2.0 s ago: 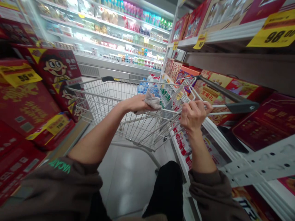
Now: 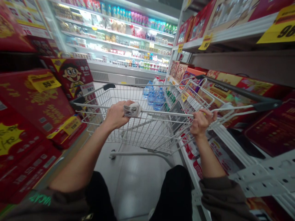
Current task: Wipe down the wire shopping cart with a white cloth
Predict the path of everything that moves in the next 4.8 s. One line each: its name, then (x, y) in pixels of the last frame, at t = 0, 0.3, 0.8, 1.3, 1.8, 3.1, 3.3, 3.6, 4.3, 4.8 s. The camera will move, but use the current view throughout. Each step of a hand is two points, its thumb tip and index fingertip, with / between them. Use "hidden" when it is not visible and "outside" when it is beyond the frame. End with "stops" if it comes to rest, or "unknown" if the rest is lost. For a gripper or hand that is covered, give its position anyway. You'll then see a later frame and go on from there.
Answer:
white cloth: (133, 110) (128, 110) (178, 115) (157, 114) (179, 114) (163, 125) (157, 128) (154, 126) (132, 129) (118, 128)
wire shopping cart: (144, 120) (144, 119) (142, 118) (141, 117) (147, 117) (142, 120) (140, 119) (140, 120) (129, 122) (126, 123)
left hand: (129, 112)/(135, 106) (126, 112)/(130, 107) (175, 121)/(180, 111) (157, 120)/(160, 109) (181, 123)/(190, 117) (166, 129)/(173, 124) (159, 133)/(164, 126) (156, 131)/(163, 125) (138, 133)/(139, 124) (124, 131)/(123, 122)
right hand: (195, 121)/(190, 117) (197, 121)/(191, 117) (197, 117)/(190, 116) (195, 114)/(188, 112) (194, 114)/(186, 115) (196, 118)/(184, 115) (196, 116)/(185, 114) (170, 117)/(161, 110) (173, 115)/(163, 115) (154, 115)/(147, 115)

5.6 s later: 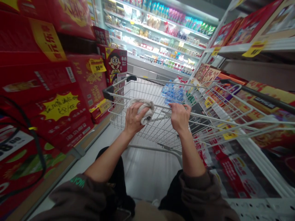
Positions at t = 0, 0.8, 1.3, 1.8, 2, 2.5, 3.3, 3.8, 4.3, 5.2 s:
white cloth: (144, 111) (125, 109) (106, 113) (108, 107) (126, 111) (111, 111) (139, 126) (143, 132) (145, 131) (142, 136)
left hand: (145, 115)/(149, 108) (125, 115)/(128, 105) (110, 118)/(108, 110) (118, 109)/(112, 101) (130, 114)/(125, 103) (122, 112)/(121, 107) (134, 121)/(137, 118) (128, 124)/(144, 122) (136, 126)/(137, 123) (136, 132)/(136, 125)
right hand: (174, 106)/(169, 107) (156, 104)/(158, 110) (157, 106)/(158, 110) (158, 104)/(155, 106) (157, 105)/(155, 108) (166, 106)/(162, 102) (158, 117)/(162, 108) (151, 124)/(151, 129) (161, 132)/(160, 132) (147, 130)/(144, 129)

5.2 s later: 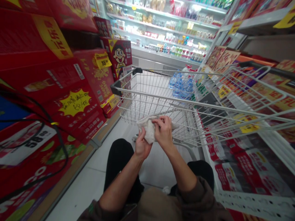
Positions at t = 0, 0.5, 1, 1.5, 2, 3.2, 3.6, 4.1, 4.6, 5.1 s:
white cloth: (150, 128) (146, 126) (145, 126) (146, 130) (147, 132) (129, 98) (126, 96) (125, 105) (132, 105) (150, 108)
wire shopping cart: (167, 106) (167, 106) (167, 106) (167, 106) (167, 106) (165, 106) (163, 103) (160, 105) (161, 106) (162, 107)
left hand: (144, 125)/(144, 117) (132, 127)/(143, 120) (131, 127)/(146, 120) (135, 126)/(146, 123) (143, 126)/(146, 123) (132, 102)/(127, 95) (131, 98)/(125, 93) (127, 105)/(122, 98) (129, 105)/(127, 98) (147, 111)/(150, 102)
right hand: (155, 123)/(152, 122) (145, 132)/(145, 126) (147, 134)/(147, 126) (147, 138)/(147, 130) (151, 134)/(158, 126) (195, 95)/(202, 92) (188, 100)/(194, 96) (186, 104)/(191, 101) (188, 110)/(192, 101) (196, 113)/(190, 100)

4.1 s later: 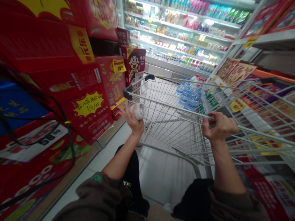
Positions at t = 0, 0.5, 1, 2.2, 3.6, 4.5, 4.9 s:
white cloth: (137, 111) (144, 112) (164, 118) (191, 122) (217, 140) (260, 150) (278, 151)
wire shopping cart: (174, 115) (175, 117) (177, 118) (188, 120) (209, 121) (231, 127) (225, 123)
left hand: (140, 112)/(135, 104) (141, 112)/(141, 104) (160, 120)/(164, 112) (193, 125)/(203, 119) (216, 140)/(229, 142) (261, 153)/(277, 157) (284, 162)/outside
right hand: (203, 118)/(208, 114) (207, 125)/(211, 115) (219, 130)/(209, 114) (278, 142)/(264, 120) outside/(286, 128) outside outside

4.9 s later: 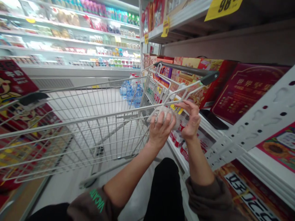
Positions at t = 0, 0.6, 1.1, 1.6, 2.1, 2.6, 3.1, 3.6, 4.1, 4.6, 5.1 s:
white cloth: (163, 117) (157, 123) (158, 121) (159, 122) (158, 126) (141, 139) (137, 140) (134, 140) (129, 142) (117, 144) (116, 145)
wire shopping cart: (109, 122) (111, 120) (112, 121) (111, 122) (111, 122) (108, 123) (105, 125) (102, 124) (99, 125) (96, 127) (93, 128)
left hand: (169, 123)/(174, 118) (162, 126)/(168, 123) (164, 126)/(170, 120) (163, 127)/(168, 120) (161, 130)/(166, 123) (140, 142)/(148, 133) (136, 140)/(144, 133) (134, 139)/(141, 134) (130, 140)/(136, 136) (117, 144)/(124, 137) (116, 144)/(124, 138)
right hand: (197, 118)/(183, 102) (171, 119)/(161, 108) (173, 119)/(160, 109) (172, 120)/(160, 110) (172, 120)/(160, 111) (159, 123)/(160, 111) (153, 125)/(151, 112) (148, 125)/(148, 116) (141, 129)/(137, 116) (139, 126)/(138, 118) (141, 126)/(139, 119)

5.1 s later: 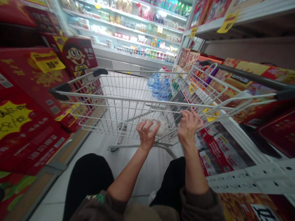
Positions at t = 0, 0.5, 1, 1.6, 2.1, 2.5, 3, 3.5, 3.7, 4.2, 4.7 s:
white cloth: (153, 128) (146, 128) (138, 126) (133, 121) (126, 122) (126, 125) (118, 124) (114, 125) (104, 118) (97, 117) (96, 119)
wire shopping cart: (142, 107) (142, 109) (142, 108) (139, 108) (139, 109) (138, 109) (137, 109) (135, 111) (134, 110) (127, 110) (126, 110)
left hand: (153, 126)/(161, 124) (146, 126)/(153, 124) (136, 127)/(144, 121) (130, 125)/(138, 118) (122, 126)/(130, 117) (121, 128)/(131, 121) (115, 127)/(122, 120) (110, 128)/(118, 120) (103, 123)/(108, 114) (96, 124)/(101, 113) (93, 124)/(100, 115)
right hand: (183, 119)/(179, 112) (183, 120)/(179, 113) (166, 119)/(166, 110) (167, 119)/(166, 111) (167, 119)/(166, 111) (167, 120)/(166, 112) (167, 121)/(166, 112) (165, 121)/(167, 112) (163, 123)/(166, 113) (122, 120)/(122, 111) (118, 117)/(120, 108)

